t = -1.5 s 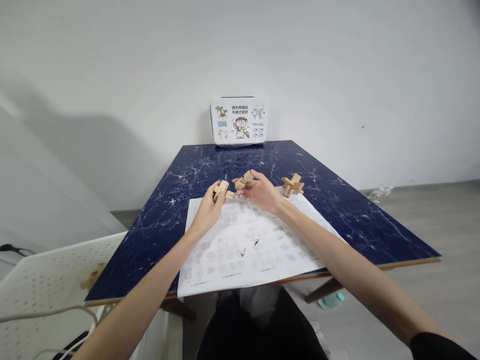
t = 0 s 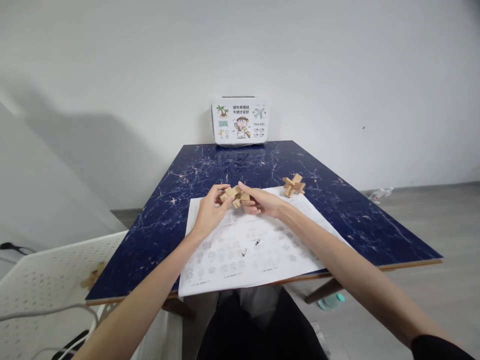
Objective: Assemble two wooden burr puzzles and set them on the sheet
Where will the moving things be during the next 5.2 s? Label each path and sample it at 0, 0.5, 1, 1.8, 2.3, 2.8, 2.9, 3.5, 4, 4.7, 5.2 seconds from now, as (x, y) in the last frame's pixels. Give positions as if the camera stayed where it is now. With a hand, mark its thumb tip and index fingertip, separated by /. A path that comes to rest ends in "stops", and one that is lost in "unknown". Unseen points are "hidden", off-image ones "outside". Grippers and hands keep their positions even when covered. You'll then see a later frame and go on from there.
light wooden burr puzzle: (240, 198) (237, 198) (232, 195) (231, 192) (230, 193) (230, 190) (230, 191) (232, 194) (240, 192) (310, 200) (310, 200)
left hand: (234, 197)/(230, 188) (233, 197)/(233, 187) (233, 194)/(231, 184) (230, 192)/(228, 181) (239, 204)/(233, 184) (239, 201)/(231, 181) (240, 202)/(232, 182) (240, 203)/(234, 183) (241, 204)/(230, 180) (241, 211)/(244, 204) (205, 194)/(205, 191)
right hand: (238, 183)/(252, 200) (235, 186)/(236, 201) (237, 188)/(239, 198) (235, 193)/(229, 193) (234, 189)/(228, 195) (238, 186)/(232, 189) (238, 187)/(237, 192) (238, 186)/(243, 200) (245, 186)/(251, 199) (308, 212)/(315, 225) (299, 222)/(303, 234)

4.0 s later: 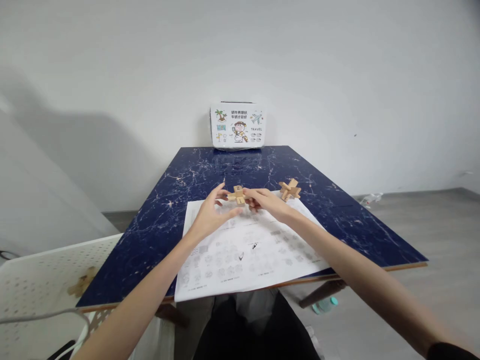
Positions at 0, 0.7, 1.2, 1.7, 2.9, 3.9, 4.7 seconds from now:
light wooden burr puzzle: (239, 196) (306, 205) stops
left hand: (239, 208)/(228, 183) (239, 215)/(241, 207) (203, 197)/(202, 194) (198, 194)/(191, 199) (195, 195)/(192, 196) (196, 198)/(194, 199) (197, 199)/(195, 201)
right hand: (243, 190)/(249, 203) (304, 216)/(311, 229) (296, 226)/(300, 238) (297, 226)/(300, 238) (297, 226)/(300, 237) (298, 226)/(301, 238) (305, 211)/(306, 223)

